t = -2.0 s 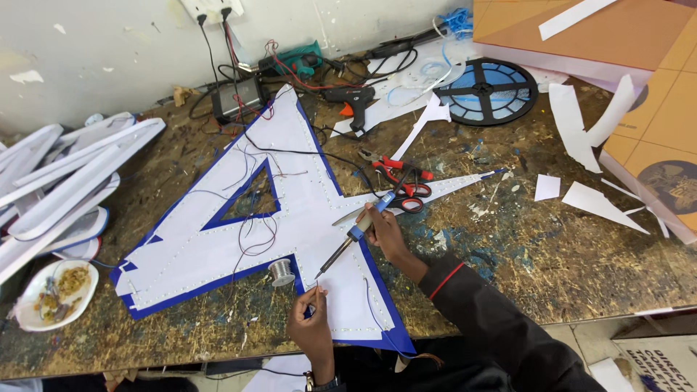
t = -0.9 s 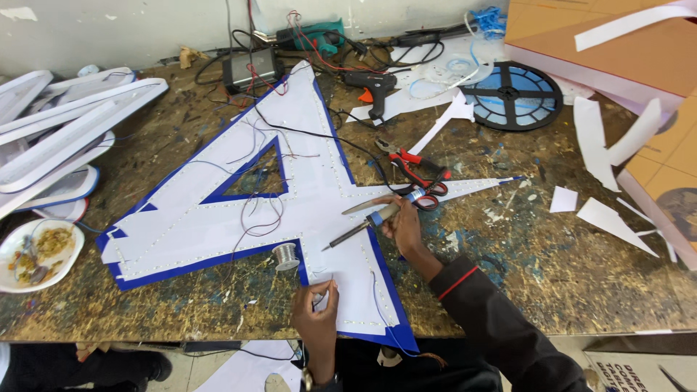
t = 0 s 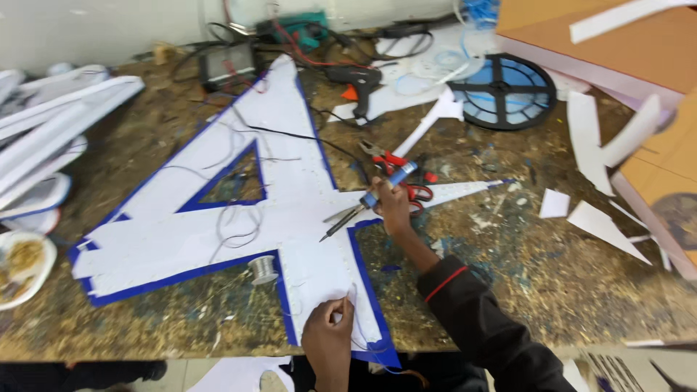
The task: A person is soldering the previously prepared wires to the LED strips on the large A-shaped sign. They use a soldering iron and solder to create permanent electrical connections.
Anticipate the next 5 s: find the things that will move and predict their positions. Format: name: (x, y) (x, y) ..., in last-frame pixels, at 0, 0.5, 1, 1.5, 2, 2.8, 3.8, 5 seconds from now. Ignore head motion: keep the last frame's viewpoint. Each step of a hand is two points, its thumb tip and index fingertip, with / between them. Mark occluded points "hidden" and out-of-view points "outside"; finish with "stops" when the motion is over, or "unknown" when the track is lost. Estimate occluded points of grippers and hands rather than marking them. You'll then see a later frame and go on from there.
blue-handled soldering iron: (368, 200) (373, 208) (371, 217) (370, 218) (366, 220) (327, 214) (326, 217) (327, 211)
thin red wire: (347, 298) (353, 295) (356, 295) (356, 293) (349, 294) (332, 249) stops
left hand: (349, 305)/(349, 316) (356, 301)/(356, 312) (359, 300)/(355, 314) (359, 300)/(355, 308) (353, 303)/(350, 305) (338, 262)/(334, 253) (333, 257)/(338, 253) (333, 254)/(329, 252)
right hand: (374, 178)/(385, 200) (371, 183)/(370, 204) (365, 192)/(366, 214) (362, 193)/(365, 213) (357, 194)/(358, 215) (338, 248)/(338, 230) (338, 245)/(335, 230) (335, 242)/(339, 224)

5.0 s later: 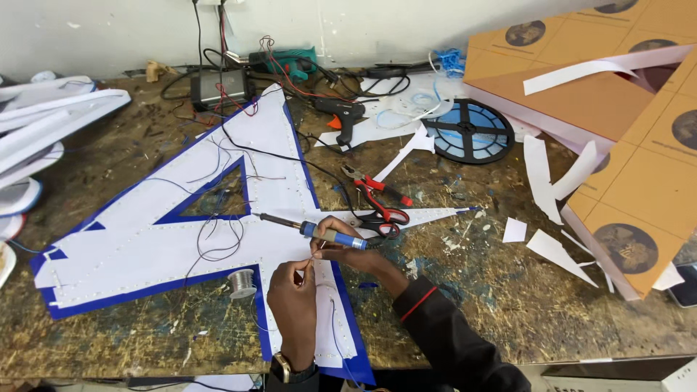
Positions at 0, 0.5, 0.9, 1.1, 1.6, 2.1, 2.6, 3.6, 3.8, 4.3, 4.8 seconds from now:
blue-handled soldering iron: (309, 229) (306, 234) (313, 224) (342, 211) (348, 235) (345, 241) (344, 243) (345, 241) (344, 241) (345, 241) (325, 243)
thin red wire: (310, 262) (313, 262) (303, 272) (288, 311) (329, 316) (330, 317) (334, 316) (335, 313) (335, 313) (335, 313) (304, 311)
left hand: (312, 273)/(308, 270) (312, 273)/(312, 268) (306, 280)/(302, 277) (290, 313)/(294, 311) (333, 325)/(329, 328) (334, 323)/(329, 329) (338, 323)/(334, 328) (339, 320)/(336, 327) (339, 319)/(336, 327) (339, 320)/(334, 322) (305, 316)/(306, 320)
right hand: (315, 259)/(320, 241) (316, 259)/(318, 248) (320, 252)/(322, 237) (356, 204)/(343, 211) (343, 212)/(350, 231) (338, 222)/(343, 237) (339, 225)/(342, 236) (339, 223)/(345, 235) (339, 224)/(341, 235) (339, 223)/(345, 237) (331, 227)/(328, 241)

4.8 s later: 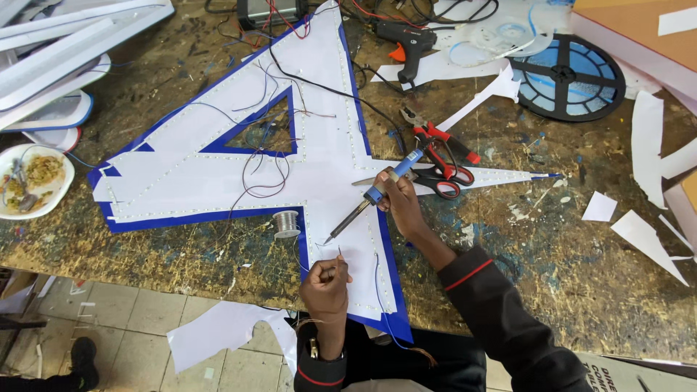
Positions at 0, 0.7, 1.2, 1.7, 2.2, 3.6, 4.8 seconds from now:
blue-handled soldering iron: (374, 195) (376, 195) (375, 197) (376, 193) (374, 196) (377, 196) (403, 189)
thin red wire: (341, 259) (334, 259) (331, 258) (330, 256) (330, 257) (333, 258) (372, 272)
left hand: (342, 264)/(343, 268) (335, 264)/(339, 271) (332, 264)/(338, 269) (331, 265)/(337, 270) (331, 264)/(337, 272) (335, 264)/(338, 272) (376, 283)/(370, 284)
right hand: (382, 178)/(376, 193) (383, 177)/(378, 193) (380, 177)/(376, 192) (383, 176)/(377, 191) (380, 178)/(373, 193) (385, 177)/(378, 192) (405, 165)/(405, 184)

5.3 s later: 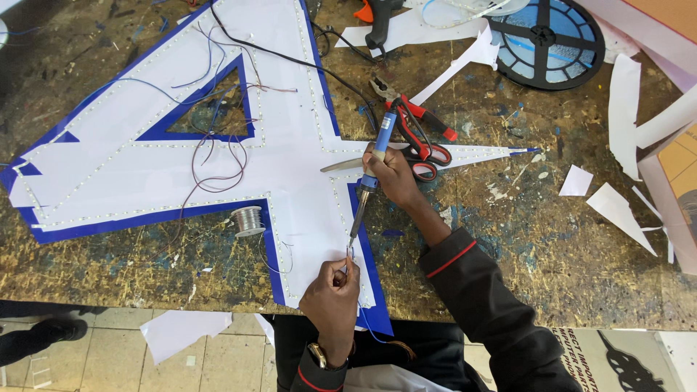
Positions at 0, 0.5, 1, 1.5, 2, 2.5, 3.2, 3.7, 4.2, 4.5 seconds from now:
right hand: (365, 155)/(365, 174) (362, 158)/(364, 176) (362, 159)/(363, 177) (363, 157)/(363, 175) (364, 156)/(364, 175) (364, 158)/(362, 176) (363, 156)/(364, 174) (367, 150)/(375, 170) (372, 145)/(375, 167) (372, 142)/(374, 165)

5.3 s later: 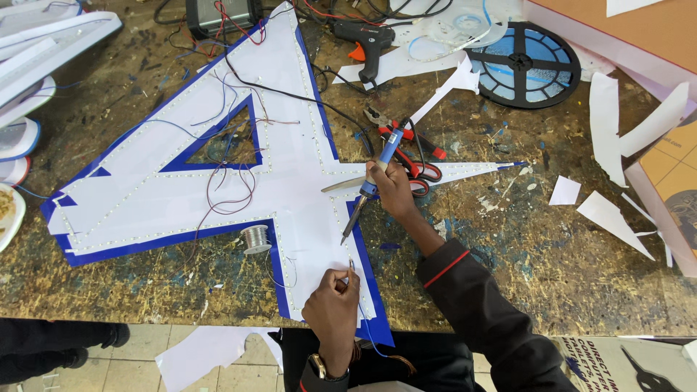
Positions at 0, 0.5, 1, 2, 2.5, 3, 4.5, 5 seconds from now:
blue-handled soldering iron: (369, 188) (375, 191) (373, 196) (453, 113) (375, 188) (371, 200) (417, 153) (424, 149)
thin red wire: (351, 270) (351, 276) (353, 273) (353, 273) (352, 273) (354, 274) hidden (340, 301)
left hand: (355, 279)/(351, 284) (357, 287)/(352, 288) (359, 284)/(358, 277) (362, 282)/(359, 274) (361, 286)/(357, 274) (361, 284)/(358, 276) (399, 331)/(404, 326) unknown
right hand: (367, 164)/(375, 185) (372, 164)/(371, 186) (368, 172)/(371, 195) (464, 100)/(456, 111) (372, 166)/(375, 187) (366, 179)/(368, 199) (434, 134)/(420, 148) (443, 133)/(428, 144)

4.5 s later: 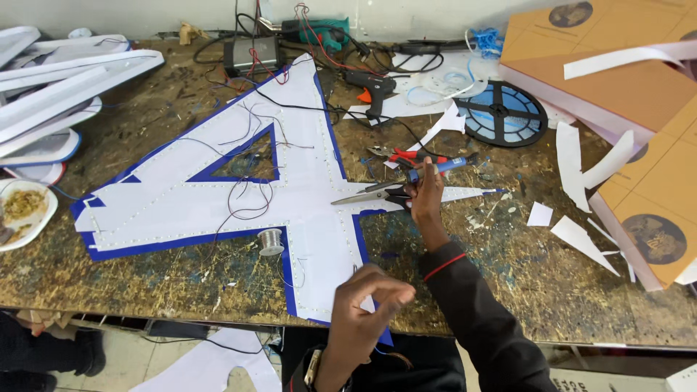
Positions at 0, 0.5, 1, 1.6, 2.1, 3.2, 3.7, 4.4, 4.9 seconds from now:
blue-handled soldering iron: (416, 174) (421, 173) (433, 173) (437, 165) (436, 166) (412, 164) (378, 170) (362, 151) (191, 133)
right hand: (430, 159)/(419, 171) (438, 160)/(425, 169) (451, 164)/(438, 173) (455, 153)/(440, 162) (453, 154)/(440, 162) (432, 160)/(412, 156) (404, 174)/(382, 166) (375, 193)/(389, 155) (375, 191)/(366, 187)

